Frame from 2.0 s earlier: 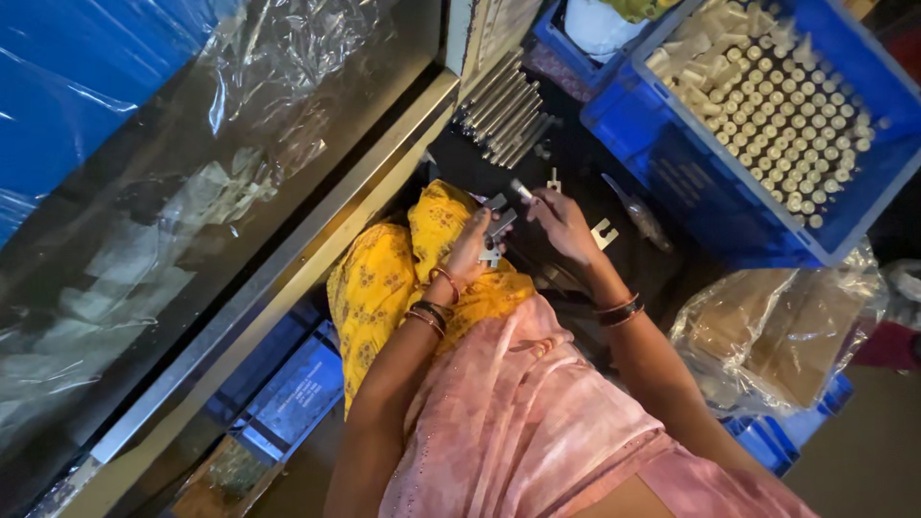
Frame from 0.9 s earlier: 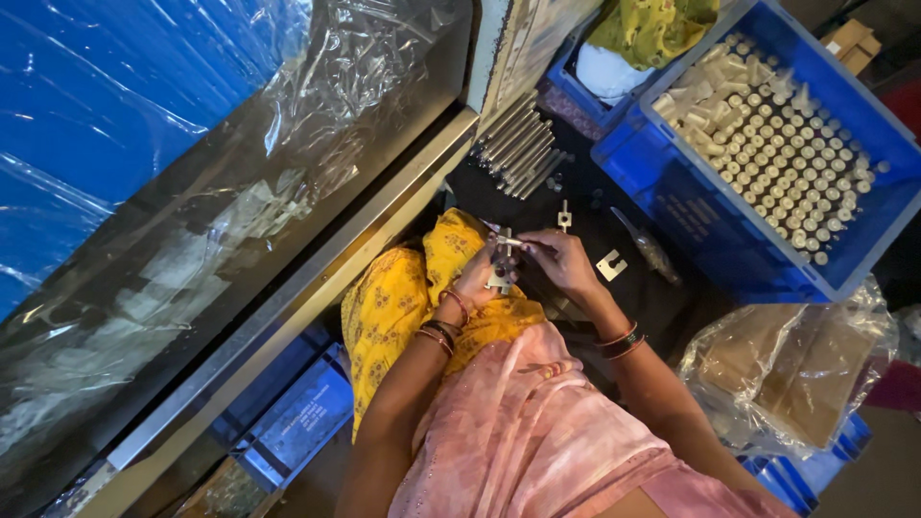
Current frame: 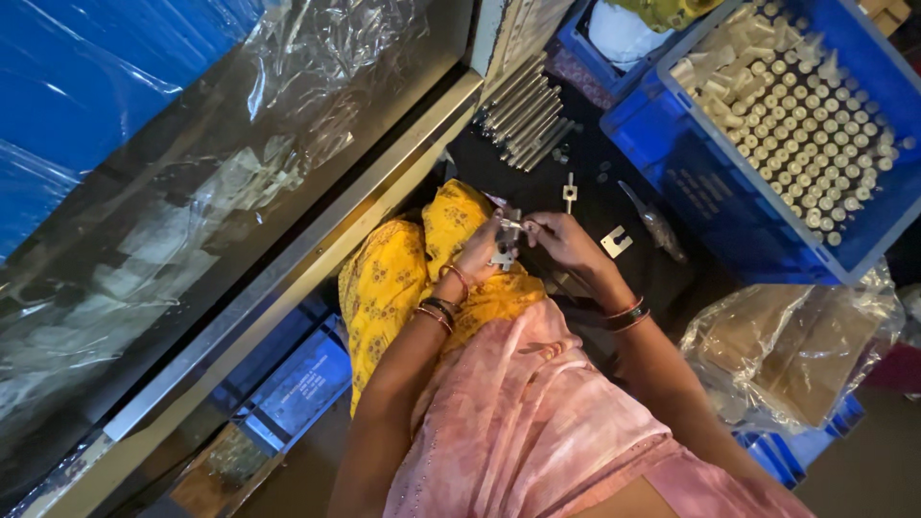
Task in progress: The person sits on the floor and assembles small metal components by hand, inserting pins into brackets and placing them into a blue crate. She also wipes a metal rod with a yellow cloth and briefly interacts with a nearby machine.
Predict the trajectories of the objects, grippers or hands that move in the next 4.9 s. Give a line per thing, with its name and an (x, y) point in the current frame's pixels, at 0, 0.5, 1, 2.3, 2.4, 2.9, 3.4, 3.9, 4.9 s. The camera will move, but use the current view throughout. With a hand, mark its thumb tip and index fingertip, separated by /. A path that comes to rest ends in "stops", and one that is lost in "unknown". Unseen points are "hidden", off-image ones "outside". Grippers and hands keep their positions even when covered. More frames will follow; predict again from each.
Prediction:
shiny metal rod: (514, 226) (597, 200) (629, 217) (597, 208) (580, 206) (496, 199) (495, 201) (497, 202) (531, 237)
U-slotted metal gauge plate: (616, 242) (614, 243) (612, 244) (518, 213) (515, 215) (513, 214) (507, 222) (509, 224) (518, 236)
left hand: (499, 205)/(519, 212) (488, 199)/(517, 205) (492, 218)/(504, 214) (511, 213)/(515, 209) (505, 214)/(512, 209) (504, 212)/(515, 210) (520, 241)/(510, 195) (524, 245)/(516, 206) (519, 218)/(526, 225)
right hand: (524, 226)/(524, 233) (573, 210)/(600, 219) (608, 255)/(631, 240) (600, 194)/(593, 184) (577, 195)/(567, 188) (498, 237)/(518, 210) (495, 236)/(511, 219) (494, 245)/(510, 220) (523, 247)/(532, 246)

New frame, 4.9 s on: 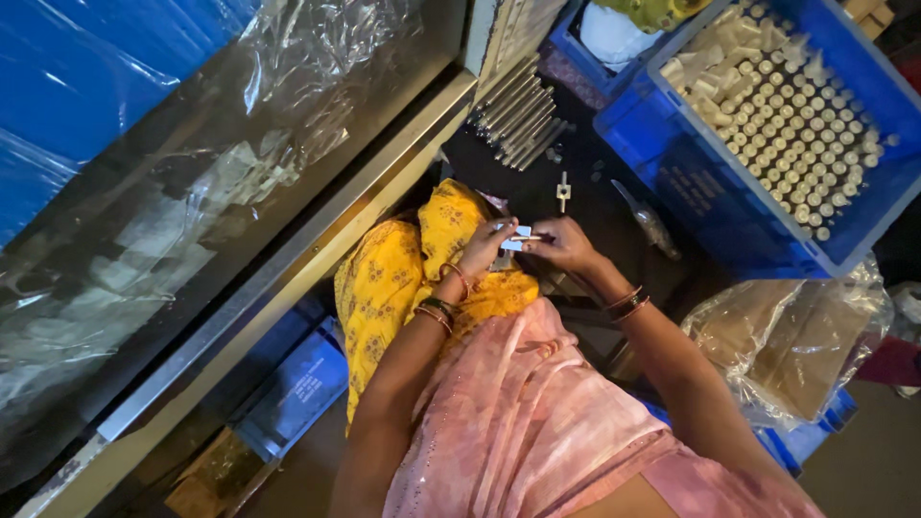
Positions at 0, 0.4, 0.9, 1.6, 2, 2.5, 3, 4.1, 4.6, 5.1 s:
shiny metal rod: (530, 239) (531, 241) (565, 222) (642, 231) (719, 210) (911, 191) (904, 166) (892, 167) stops
bunch of notched metal gauge plates: (504, 258) (502, 260) (503, 262) (611, 246) (604, 232) (595, 212) stops
U-slotted metal gauge plate: (517, 237) (516, 237) (520, 238) (631, 238) (638, 229) (649, 215) (662, 197) stops
left hand: (518, 220)/(525, 227) (519, 219)/(523, 230) (516, 218)/(524, 232) (628, 234)/(636, 216) (679, 202)/(721, 184) (795, 208)/(869, 177) (789, 213)/(830, 155) (789, 213)/(830, 148) stops
right hand: (521, 248)/(531, 248) (519, 248)/(525, 249) (547, 219)/(568, 241) (626, 233)/(623, 236) (716, 234)/(727, 202) outside (916, 155)/outside stops

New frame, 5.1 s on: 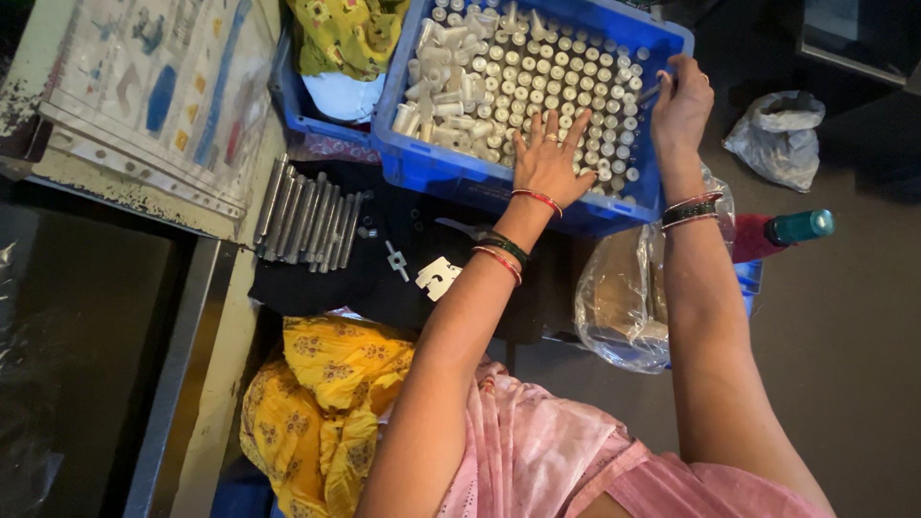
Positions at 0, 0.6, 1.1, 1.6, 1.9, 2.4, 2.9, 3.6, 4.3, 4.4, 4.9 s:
left hand: (592, 178)/(587, 106) (592, 176)/(585, 104) (593, 176)/(585, 106) (592, 179)/(585, 109) (591, 178)/(584, 107) (576, 165)/(570, 107) (479, 98)/(470, 46) (492, 117)/(477, 83) (487, 123)/(481, 94) stops
right hand: (664, 72)/(673, 59) (667, 73)/(670, 62) (662, 79)/(667, 77) (666, 87)/(666, 76) (662, 84)/(664, 80) (645, 85)/(646, 85) (528, 122)/(532, 93) (550, 128)/(550, 119) (637, 149)/(639, 149) (632, 151)/(633, 149) (620, 183)/(619, 167)

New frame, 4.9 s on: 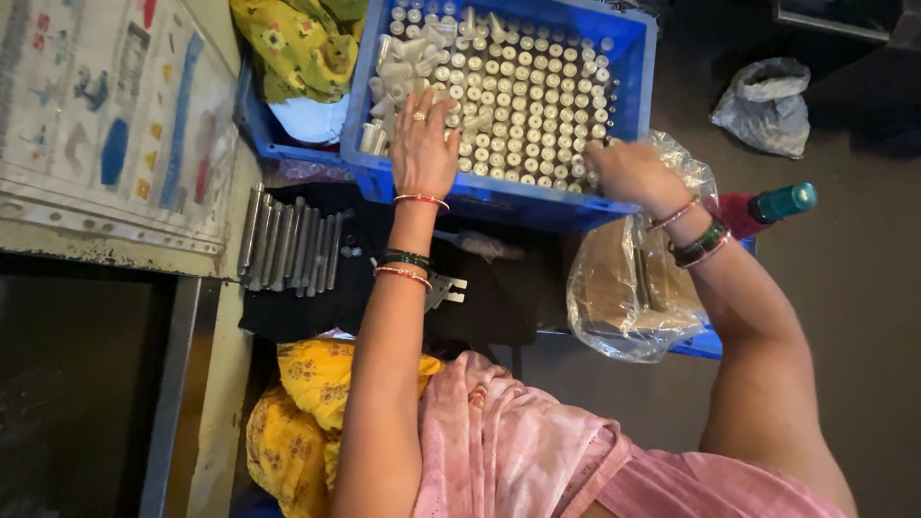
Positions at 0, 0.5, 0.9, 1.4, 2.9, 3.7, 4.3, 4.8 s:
left hand: (458, 133)/(450, 103) (459, 133)/(450, 101) (457, 133)/(452, 101) (454, 129)/(449, 101) (520, 155)/(499, 107) (517, 156)/(497, 106) (473, 131)/(478, 93) (473, 132)/(481, 94)
right hand: (598, 177)/(595, 162) (585, 186)/(587, 150) (588, 178)/(590, 159) (615, 76)/(609, 68) (675, 124)/(676, 117) (621, 167)/(617, 167) (511, 128)/(515, 116) (604, 139)/(604, 130)

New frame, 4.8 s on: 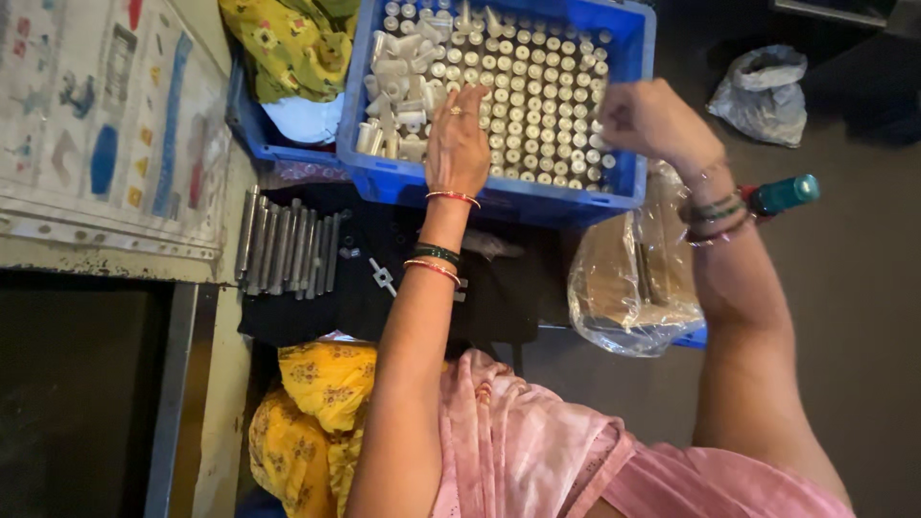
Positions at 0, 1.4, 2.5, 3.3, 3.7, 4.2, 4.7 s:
left hand: (474, 125)/(481, 87) (455, 120)/(459, 68) (460, 112)/(467, 74) (475, 102)/(462, 92) (481, 110)/(477, 115) (480, 110)/(474, 105) (476, 111)/(474, 100)
right hand: (608, 130)/(607, 120) (484, 134)/(464, 112) (618, 70)/(605, 61) (478, 119)/(465, 95) (621, 83)/(619, 65) (629, 91)/(632, 86) (621, 97)/(623, 99)

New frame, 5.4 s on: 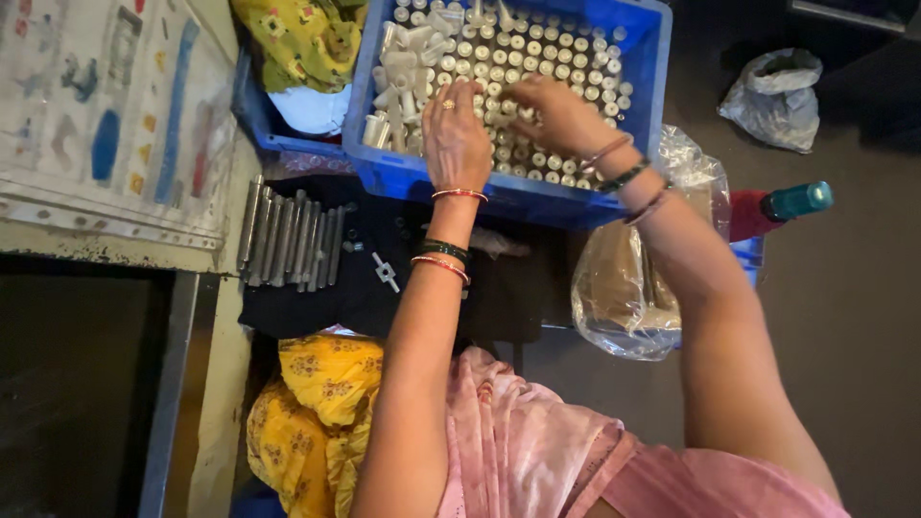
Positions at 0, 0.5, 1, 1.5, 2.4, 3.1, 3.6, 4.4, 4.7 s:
white plastic cap: (507, 118) (627, 89) (624, 94) hidden hidden hidden hidden hidden hidden
white plastic cap: hidden hidden hidden hidden (515, 104) (512, 106) (585, 133) (621, 112) hidden
left hand: (470, 112)/(475, 86) (470, 114)/(478, 87) (465, 112)/(472, 80) (453, 117)/(454, 67) (458, 114)/(457, 67) (458, 120)/(459, 71) (457, 115)/(457, 69) (457, 114)/(459, 72) (463, 117)/(468, 73)
right hand: (508, 127)/(500, 104) (639, 79)/(637, 80) (631, 107)/(626, 110) (461, 143)/(453, 130) (540, 101)/(529, 86) (512, 136)/(505, 124) (591, 127)/(582, 122) (627, 129)/(619, 120) (623, 122)/(628, 116)

